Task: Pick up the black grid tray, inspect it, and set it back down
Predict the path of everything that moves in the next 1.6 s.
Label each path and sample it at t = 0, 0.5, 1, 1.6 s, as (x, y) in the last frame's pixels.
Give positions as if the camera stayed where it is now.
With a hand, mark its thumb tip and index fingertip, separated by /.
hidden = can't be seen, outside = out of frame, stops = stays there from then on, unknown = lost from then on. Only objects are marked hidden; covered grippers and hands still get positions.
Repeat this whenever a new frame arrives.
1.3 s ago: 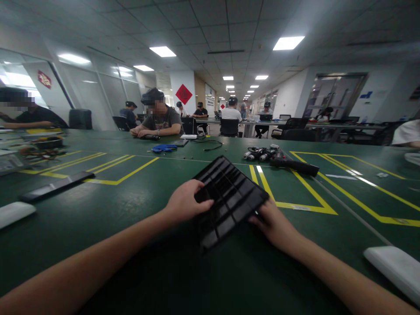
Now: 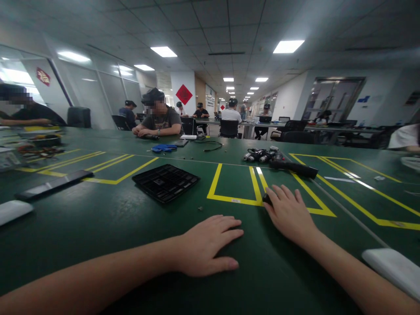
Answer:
left hand: (238, 271)/(251, 239) (209, 211)/(206, 214) unknown
right hand: (265, 203)/(264, 190) (268, 205)/(267, 194) (268, 204)/(267, 194) (271, 204)/(273, 191)

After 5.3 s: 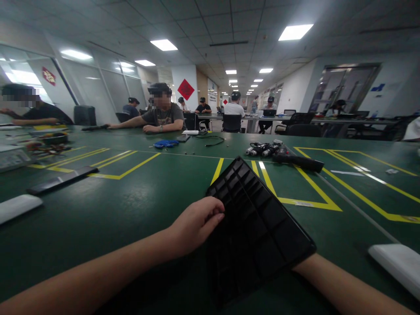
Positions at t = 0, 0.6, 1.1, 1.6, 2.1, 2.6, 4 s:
black grid tray: (253, 229) (252, 228) (205, 180) (149, 178) (148, 179) (148, 179) (154, 180)
black handheld barcode scanner: hidden hidden (254, 201) (280, 196) stops
left hand: (219, 217)/(222, 218) (227, 228)/(223, 206) (193, 185)/(188, 179) (153, 171)/(146, 178) (206, 205)/(218, 201) (240, 291)/(254, 248) (157, 182)/(141, 185)

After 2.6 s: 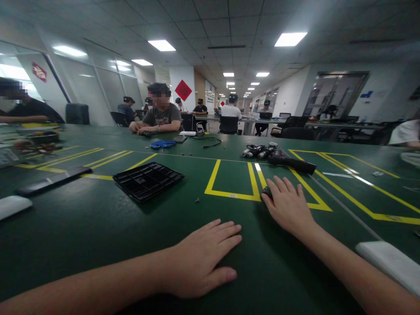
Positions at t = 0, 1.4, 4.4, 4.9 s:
black grid tray: (148, 180) (152, 181) (242, 230) (242, 229)
left hand: (237, 287)/(250, 247) (155, 183)/(139, 187) (217, 216)/(218, 217) (213, 209)/(210, 205)
right hand: (264, 194)/(267, 181) (270, 198)/(271, 190) unknown

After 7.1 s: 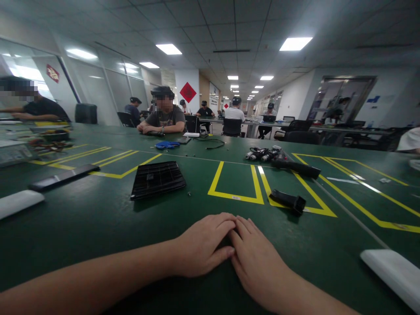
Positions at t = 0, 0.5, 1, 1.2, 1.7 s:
black grid tray: (158, 179) (158, 179) (158, 179) (157, 179) (215, 180)
black handheld barcode scanner: (287, 200) (287, 200) (287, 200) (285, 196) (255, 206)
left hand: (234, 259)/(243, 234) (195, 197)/(195, 200) (158, 165)/(156, 170) (153, 180)/(149, 180) (203, 184)/(198, 186)
right hand: (231, 254)/(222, 229) (272, 200)/(273, 191) (271, 200)/(272, 191) (277, 198)/(281, 189) (249, 211)/(246, 195)

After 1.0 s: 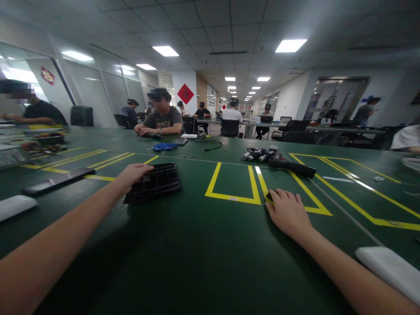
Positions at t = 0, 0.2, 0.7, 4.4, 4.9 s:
black grid tray: (154, 182) (153, 182) (210, 182) (248, 231) (213, 193)
black handheld barcode scanner: (278, 199) (278, 197) (246, 208) hidden (256, 203)
left hand: (154, 168)/(152, 173) (149, 183)/(145, 183) (199, 187)/(194, 188) (220, 223)/(218, 210) (198, 195)/(194, 189)
right hand: (267, 201)/(268, 192) (272, 198)/(277, 189) (244, 212)/(242, 196) unknown

